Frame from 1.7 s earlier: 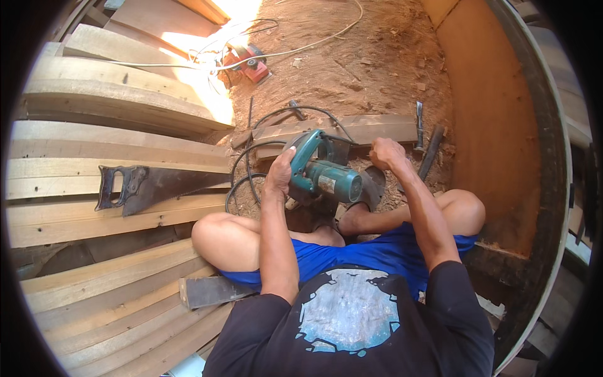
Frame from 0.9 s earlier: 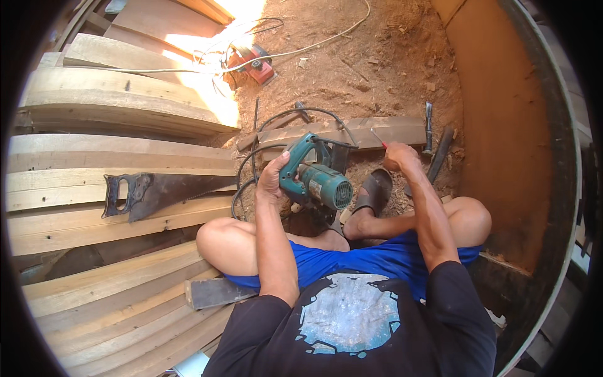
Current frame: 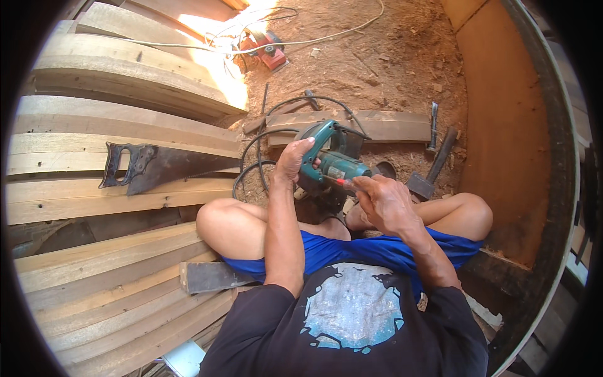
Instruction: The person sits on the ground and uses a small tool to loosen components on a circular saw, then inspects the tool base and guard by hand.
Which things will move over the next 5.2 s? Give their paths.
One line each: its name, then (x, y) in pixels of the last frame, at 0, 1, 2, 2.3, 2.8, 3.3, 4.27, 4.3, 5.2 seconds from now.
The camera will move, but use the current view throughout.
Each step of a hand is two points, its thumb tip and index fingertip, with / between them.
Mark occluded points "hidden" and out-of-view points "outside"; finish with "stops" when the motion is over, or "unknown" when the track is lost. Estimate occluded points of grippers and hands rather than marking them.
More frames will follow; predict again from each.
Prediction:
left hand: (312, 138)/(318, 147) (307, 136)/(316, 145) (319, 183)/(316, 184) (336, 182)/(347, 188) (345, 183)/(355, 185) (345, 184)/(359, 184) (342, 183)/(349, 183) (342, 184)/(349, 183) (348, 185)/(355, 182)
right hand: (360, 195)/(358, 183) (353, 189)/(353, 173) (355, 190)/(363, 177) (353, 201)/(358, 192) (355, 208)/(357, 188) (365, 204)/(361, 183) (362, 212)/(356, 187) (362, 212)/(356, 188) (372, 208)/(368, 186)

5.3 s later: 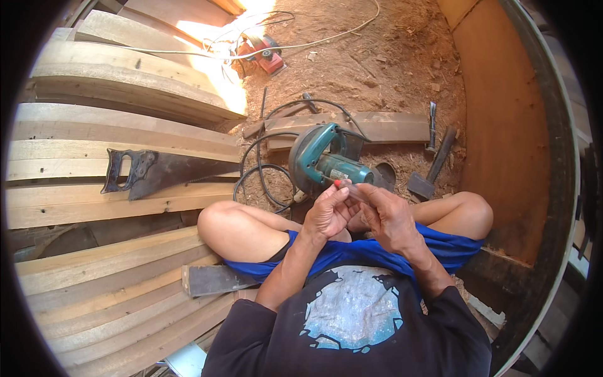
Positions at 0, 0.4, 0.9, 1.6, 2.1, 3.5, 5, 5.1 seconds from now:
screwdriver with red and translucent handle: (343, 186) (342, 186) (342, 187) (334, 203) (296, 194) (285, 173) stops
left hand: (340, 181)/(347, 181) (340, 184)/(347, 180) (342, 188)/(346, 182) (329, 192)/(339, 188) (289, 182)/(301, 183) (295, 158)/(291, 156) stops
right hand: (361, 210)/(358, 187) (363, 212)/(357, 190) (360, 215)/(353, 191) (359, 199)/(356, 174) (328, 181)/(328, 176) (313, 180)/(311, 172) stops

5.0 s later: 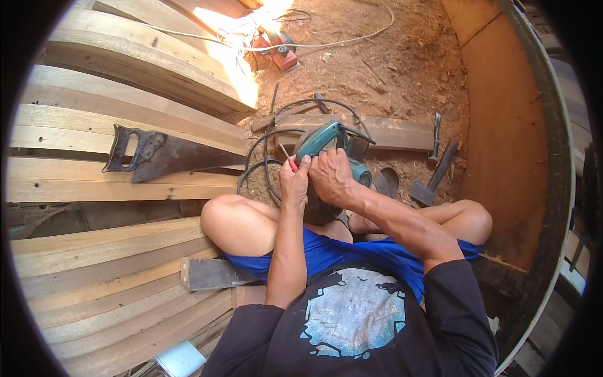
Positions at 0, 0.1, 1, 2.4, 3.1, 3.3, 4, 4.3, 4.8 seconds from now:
teal circular saw: (331, 161) (331, 161) (330, 161) (335, 156) (320, 158) (318, 158) (320, 157) (324, 156) (328, 158)
screwdriver with red and translucent handle: (295, 169) (294, 168) (296, 168) (303, 188) (290, 181) (290, 179) (285, 168) (288, 167) (290, 168)
left hand: (307, 155)/(304, 152) (306, 155)/(303, 152) (306, 154)/(309, 153) (301, 172)/(302, 175) (288, 163)/(293, 162) (289, 162)/(292, 159) (284, 159)/(294, 158) (287, 155)/(297, 158) (295, 156)/(303, 156)
right hand: (321, 177)/(321, 168) (323, 177)/(322, 169) (326, 173)/(324, 168) (359, 175)/(363, 174) (343, 162)/(344, 169) (343, 156)/(344, 162) (298, 172)/(301, 172) (305, 175)/(310, 173) (314, 176)/(316, 170)

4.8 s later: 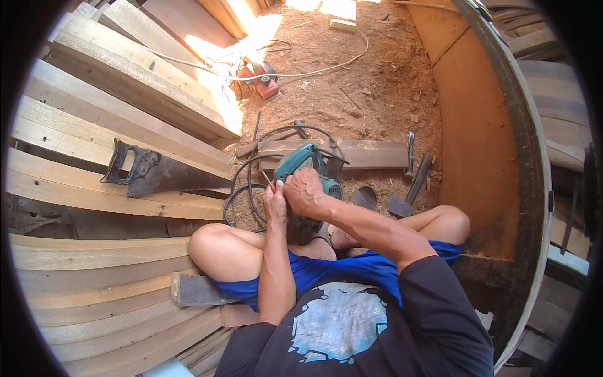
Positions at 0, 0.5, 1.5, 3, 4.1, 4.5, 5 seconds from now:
left hand: (278, 178)/(285, 179) (290, 184)/(292, 183) (289, 184)/(291, 182) (283, 184)/(285, 180) stops
right hand: (296, 197)/(298, 191) (307, 199)/(310, 191) (308, 202)/(307, 188) (302, 201)/(302, 191) stops

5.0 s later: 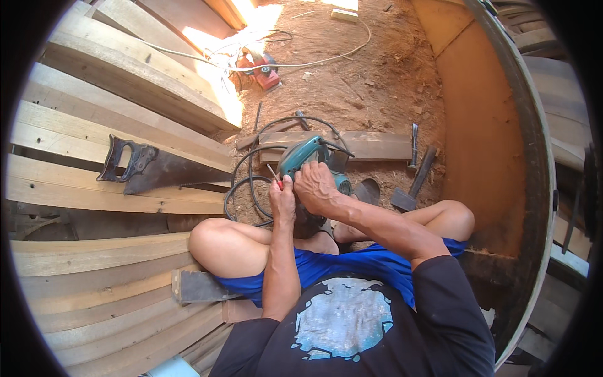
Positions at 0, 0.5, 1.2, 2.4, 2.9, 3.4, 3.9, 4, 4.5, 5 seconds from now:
right hand: (305, 191)/(304, 181) (306, 193)/(305, 183) (306, 190)/(305, 180) (306, 189)/(306, 178) (304, 191)/(304, 181) (328, 175)/(326, 172) (321, 176)/(322, 173) (318, 177)/(319, 174) (306, 181)/(305, 179) (309, 184)/(307, 181)

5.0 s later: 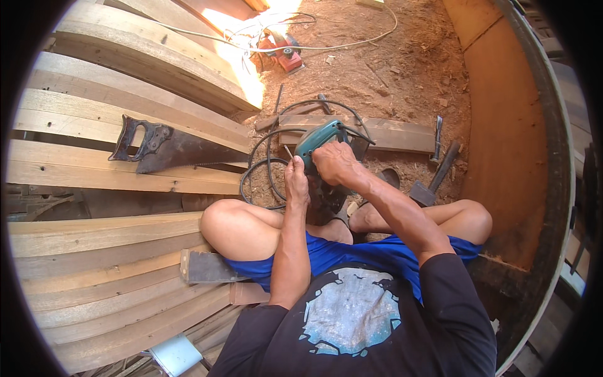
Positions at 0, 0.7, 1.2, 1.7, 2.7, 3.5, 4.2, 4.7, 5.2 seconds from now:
teal circular saw: (328, 162) (332, 162) (334, 159) (335, 162) (337, 164) (344, 165) (352, 160) (360, 164) (363, 166)
screwdriver with red and translucent handle: (297, 169) (302, 171) (305, 172) (340, 173) (345, 158) (404, 165) hidden hidden hidden
left hand: (294, 155)/(307, 154) (299, 156)/(309, 158) (299, 155)/(309, 155) (296, 153)/(318, 147) (302, 154)/(321, 154) (320, 163)/(329, 158) (344, 166)/(342, 159) (369, 175)/(364, 165) (376, 178)/(369, 168)
right hand: (328, 169)/(326, 166) (324, 176)/(322, 167) (319, 199)/(316, 172) (357, 191)/(357, 175) (364, 164)/(358, 154) (412, 168)/(411, 160) (358, 152)/(357, 164) (376, 163)/(373, 166) (383, 165)/(379, 171)

